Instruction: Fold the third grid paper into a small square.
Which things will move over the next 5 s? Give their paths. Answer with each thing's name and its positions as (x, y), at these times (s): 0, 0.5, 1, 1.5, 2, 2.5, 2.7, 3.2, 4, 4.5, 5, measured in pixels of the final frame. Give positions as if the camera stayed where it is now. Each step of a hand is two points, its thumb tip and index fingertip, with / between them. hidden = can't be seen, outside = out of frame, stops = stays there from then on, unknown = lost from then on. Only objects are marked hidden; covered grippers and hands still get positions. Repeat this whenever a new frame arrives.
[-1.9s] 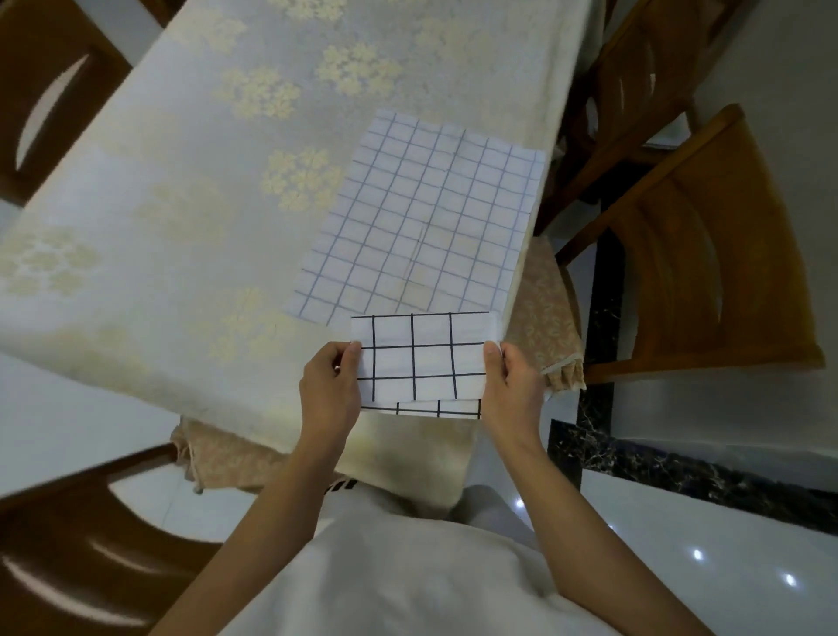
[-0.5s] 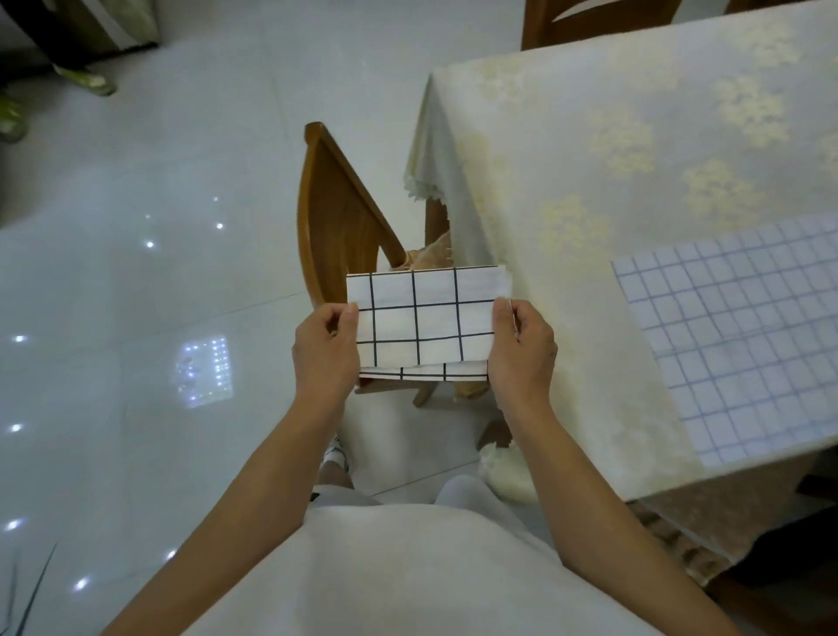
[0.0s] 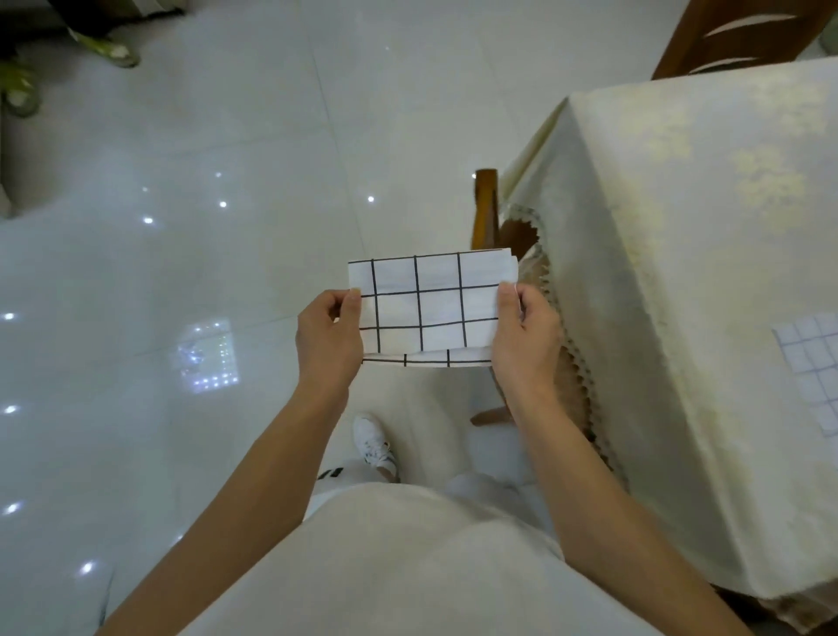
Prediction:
white grid paper: (431, 308) (348, 227) (362, 62) outside outside outside outside outside outside outside outside
left hand: (348, 290)/(363, 297) (276, 207)/(291, 218) (301, 38)/(311, 50) outside outside outside outside outside outside outside outside
right hand: (508, 285)/(500, 319) (413, 199)/(410, 233) (422, 44)/(412, 59) outside outside outside outside outside outside outside outside

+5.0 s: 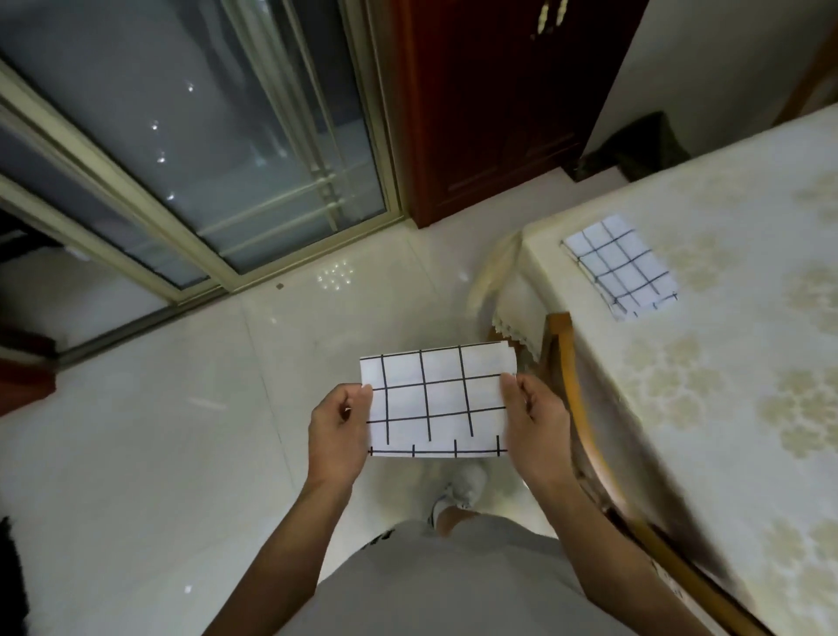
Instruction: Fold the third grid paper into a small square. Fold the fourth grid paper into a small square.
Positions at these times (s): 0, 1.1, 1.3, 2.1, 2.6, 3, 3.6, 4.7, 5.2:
white grid paper: (437, 400) (595, 244) (610, 250) (621, 267) (631, 274) stops
left hand: (365, 388)/(376, 402) (570, 195)/(569, 203) (592, 199)/(592, 205) (609, 218)/(605, 218) (670, 200)/(675, 190) (695, 237)/(702, 229) (701, 319)/(716, 305) outside outside
right hand: (506, 379)/(515, 417) (655, 267)/(635, 288) (664, 275)/(641, 294) (672, 295)/(659, 305) (729, 261)/(746, 273) (715, 269)/(744, 277) (713, 367)/(750, 379) outside outside

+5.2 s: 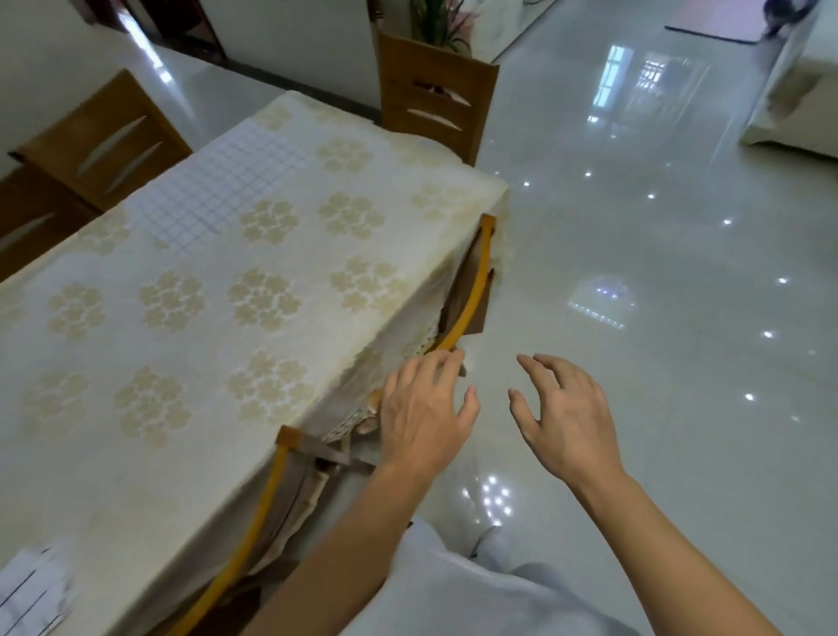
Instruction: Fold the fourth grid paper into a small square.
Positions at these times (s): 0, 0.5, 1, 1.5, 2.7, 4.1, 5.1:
left hand: (467, 390)/(456, 359) (540, 291)/(529, 273) (582, 175)/(567, 167) (601, 130)/(586, 119) (540, 5)/(525, 11) outside (299, 24)/(292, 40)
right hand: (520, 395)/(529, 364) (582, 301)/(587, 282) (609, 189)/(613, 173) (622, 135)/(625, 120) (554, 11)/(550, 2) outside (303, 30)/(288, 33)

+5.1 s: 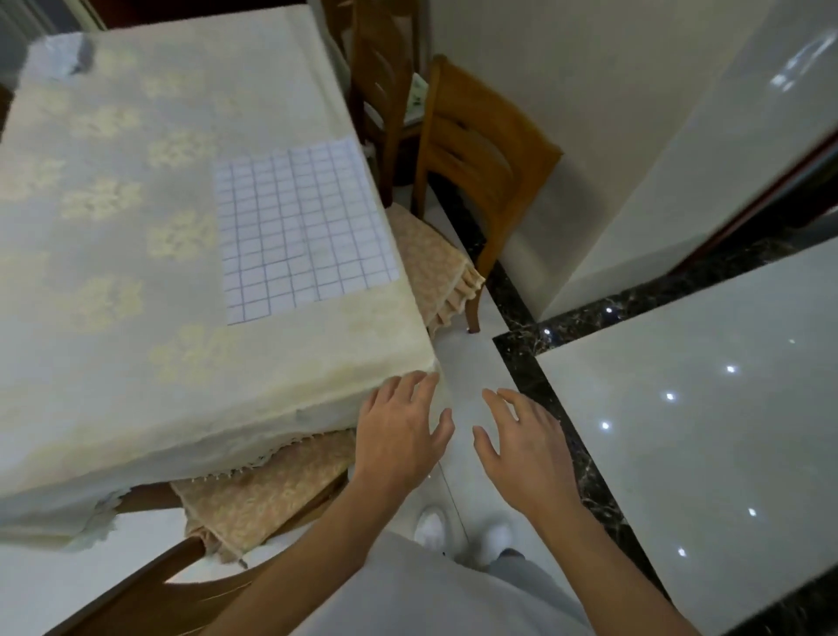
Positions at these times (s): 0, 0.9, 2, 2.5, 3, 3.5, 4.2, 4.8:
white grid paper: (304, 227) (304, 227) (304, 227) (304, 227) (304, 227) (316, 283) (307, 275) (305, 278)
left hand: (444, 412)/(428, 385) (365, 274)/(346, 270) (308, 304)/(309, 287) (290, 306)/(301, 281) (271, 315)/(278, 298) (324, 387)/(322, 376) (245, 288)/(245, 279) (229, 268)/(228, 250)
right hand: (480, 434)/(492, 399) (408, 270)/(400, 251) (338, 298)/(332, 276) (346, 292)/(332, 273) (386, 296)/(355, 275) (442, 347)/(394, 331) (373, 248)/(340, 235) (310, 216)/(297, 210)

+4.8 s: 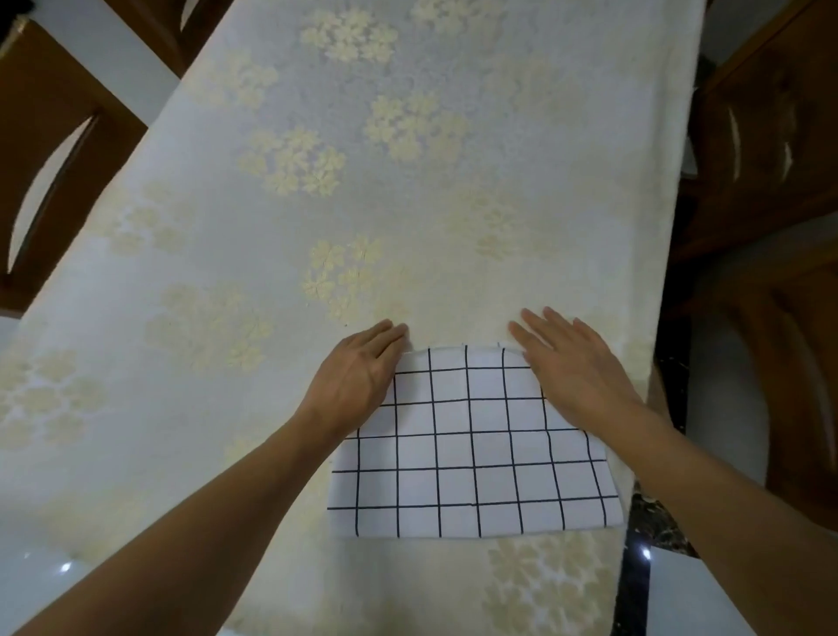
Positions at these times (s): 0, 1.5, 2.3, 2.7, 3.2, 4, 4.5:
white grid paper: (471, 442) (468, 434) (468, 434) (468, 434) (464, 440) (455, 437) (416, 456)
left hand: (384, 366)/(397, 339) (438, 404)/(424, 352) (404, 442)/(359, 401) (365, 506)/(324, 491) (343, 484)/(318, 485) (331, 467)/(323, 468) (278, 460)/(275, 467)
right hand: (535, 357)/(519, 324) (508, 404)/(533, 352) (524, 452)/(540, 388) (437, 400)/(411, 394) (337, 433)/(317, 433) (350, 441)/(325, 440) (297, 430)/(307, 423)

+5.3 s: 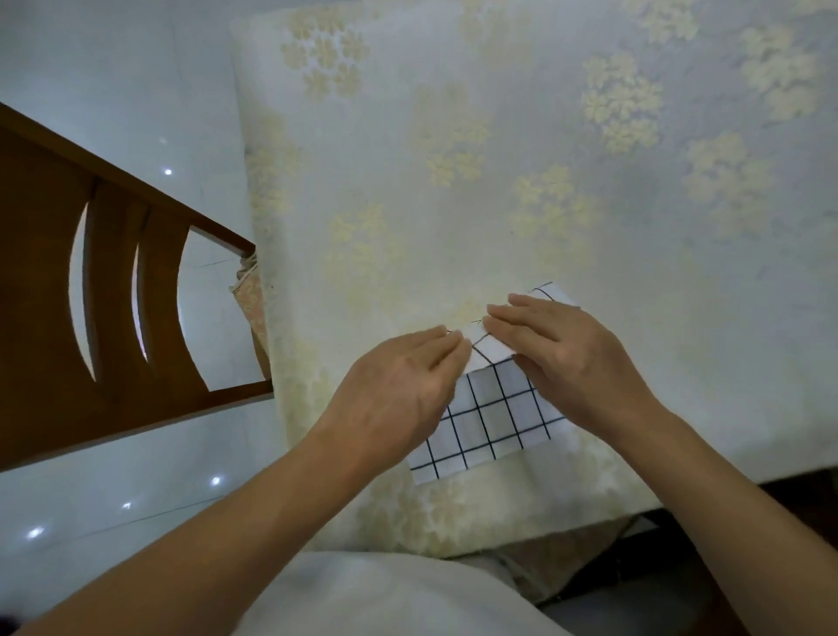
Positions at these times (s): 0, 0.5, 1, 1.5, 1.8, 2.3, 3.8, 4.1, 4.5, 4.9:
white grid paper: (484, 387) (470, 393) (482, 401) (473, 405) (473, 405) (473, 405) (503, 397) stops
left hand: (437, 371)/(453, 342) (452, 470)/(475, 442) (473, 400)/(472, 358) (466, 397)/(460, 338) (441, 420)/(435, 352) (431, 455)/(448, 389) (535, 345)/(553, 345) (549, 355)/(567, 350) (543, 361)/(559, 357) (534, 361)/(548, 362)
right hand: (519, 342)/(495, 319) (522, 436)/(505, 408) (528, 380)/(523, 359) (478, 353)/(501, 302) (481, 355)/(512, 308) (504, 363)/(540, 324) (552, 396)/(574, 393) (548, 389)/(574, 387) (546, 386)/(554, 392) (551, 394)/(553, 414)

